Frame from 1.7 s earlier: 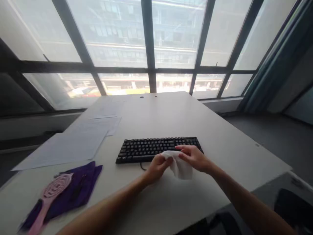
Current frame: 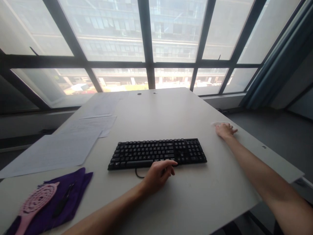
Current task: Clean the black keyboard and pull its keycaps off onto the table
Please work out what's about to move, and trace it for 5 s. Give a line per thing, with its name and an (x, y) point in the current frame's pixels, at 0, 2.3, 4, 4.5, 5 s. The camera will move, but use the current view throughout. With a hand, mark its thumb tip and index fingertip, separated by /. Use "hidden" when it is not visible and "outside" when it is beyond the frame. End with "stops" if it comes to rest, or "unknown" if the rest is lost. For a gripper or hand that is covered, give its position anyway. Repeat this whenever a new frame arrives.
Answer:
black keyboard: (157, 153) (155, 128) (151, 121) (151, 122) (149, 140)
left hand: (171, 168)/(177, 166) (111, 143)/(113, 134) (101, 143)/(107, 134) (93, 144)/(113, 143) (122, 167)/(123, 176)

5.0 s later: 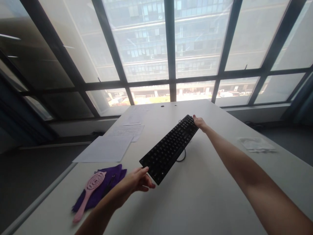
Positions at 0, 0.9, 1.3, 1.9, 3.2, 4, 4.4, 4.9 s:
black keyboard: (171, 148) (175, 153) (179, 145) (186, 151) stops
pink hairbrush: (92, 187) (92, 187) (92, 187) (92, 187) (164, 138) (159, 146) stops
left hand: (150, 167)/(150, 175) (164, 182)/(159, 164) (152, 159)/(149, 149) (142, 164)/(141, 152) (142, 154)/(145, 149) (149, 160)/(147, 150) stops
right hand: (192, 114)/(192, 122) (192, 125)/(193, 129) (207, 140)/(211, 143) (210, 144)/(212, 140) (166, 146)/(164, 138) (160, 152)/(157, 145) stops

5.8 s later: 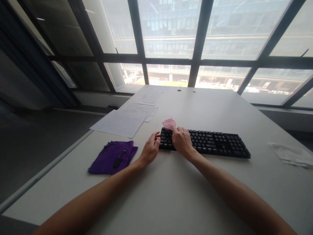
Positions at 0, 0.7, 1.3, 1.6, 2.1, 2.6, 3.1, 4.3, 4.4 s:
pink hairbrush: (171, 126) (168, 129) (169, 130) (168, 131) (168, 131) (170, 131) (168, 132) stops
left hand: (160, 137)/(160, 132) (159, 139)/(160, 132) (159, 141)/(160, 131) (160, 142)/(161, 130) (160, 143)/(161, 130) (161, 142)/(160, 130) (160, 141)/(157, 130) (158, 144)/(161, 131) (158, 144)/(161, 131)
right hand: (174, 133)/(172, 127) (173, 136)/(170, 129) (174, 136)/(171, 130) (174, 138)/(170, 131) (173, 137)/(170, 131) (174, 136)/(171, 131) (173, 136)/(170, 132) (172, 138)/(168, 134) (172, 138)/(168, 134)

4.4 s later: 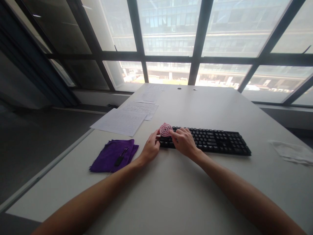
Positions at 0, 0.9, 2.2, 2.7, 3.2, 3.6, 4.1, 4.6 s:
pink hairbrush: (168, 131) (167, 134) (166, 136) (166, 136) (170, 137) (171, 137) (173, 133) (181, 129)
left hand: (159, 142)/(162, 130) (158, 136)/(159, 132) (157, 135)/(158, 137) (158, 136)/(159, 137) (159, 135)/(162, 136) stops
right hand: (173, 136)/(169, 132) (173, 138)/(168, 135) (173, 140)/(168, 137) (173, 140)/(168, 137) (176, 142)/(173, 139) (178, 142)/(173, 139) (180, 140)/(175, 135) (185, 135)/(183, 129)

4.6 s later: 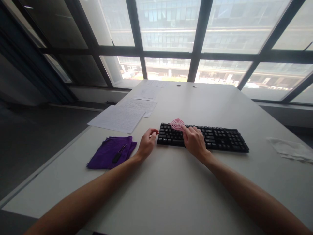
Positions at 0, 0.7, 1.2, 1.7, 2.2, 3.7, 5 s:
pink hairbrush: (179, 126) (172, 130) (171, 129) (170, 130) (172, 128) (179, 125) (180, 124)
left hand: (156, 132)/(159, 132) (164, 137)/(166, 128) (162, 135)/(164, 128) (162, 135)/(164, 127) (160, 134)/(162, 128) stops
right hand: (184, 132)/(181, 126) (179, 135)/(175, 132) (178, 136)/(174, 131) (178, 137)/(172, 132) (179, 135)/(174, 130) (185, 132)/(181, 126) (186, 131)/(182, 125)

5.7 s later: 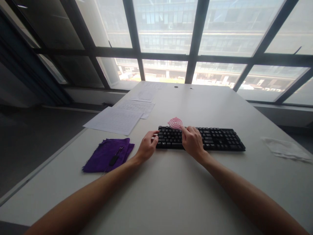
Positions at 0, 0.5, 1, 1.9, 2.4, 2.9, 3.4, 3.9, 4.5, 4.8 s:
pink hairbrush: (177, 125) (176, 126) (173, 126) (174, 127) (177, 126) (179, 124) (179, 124) (174, 128) stops
left hand: (158, 136)/(160, 132) (158, 136)/(160, 132) (158, 136)/(160, 132) (158, 136)/(160, 132) (158, 136)/(160, 132) (158, 136)/(160, 132) (158, 136)/(160, 132) (158, 136)/(160, 132) (164, 142)/(167, 130) (164, 142)/(167, 131)
right hand: (184, 133)/(180, 126) (182, 134)/(178, 128) (181, 134)/(176, 129) (182, 133)/(177, 128) (183, 133)/(179, 127) (186, 132)/(182, 126) (186, 131)/(182, 125) (181, 134)/(176, 128) (178, 137)/(175, 133) (178, 136)/(174, 130)

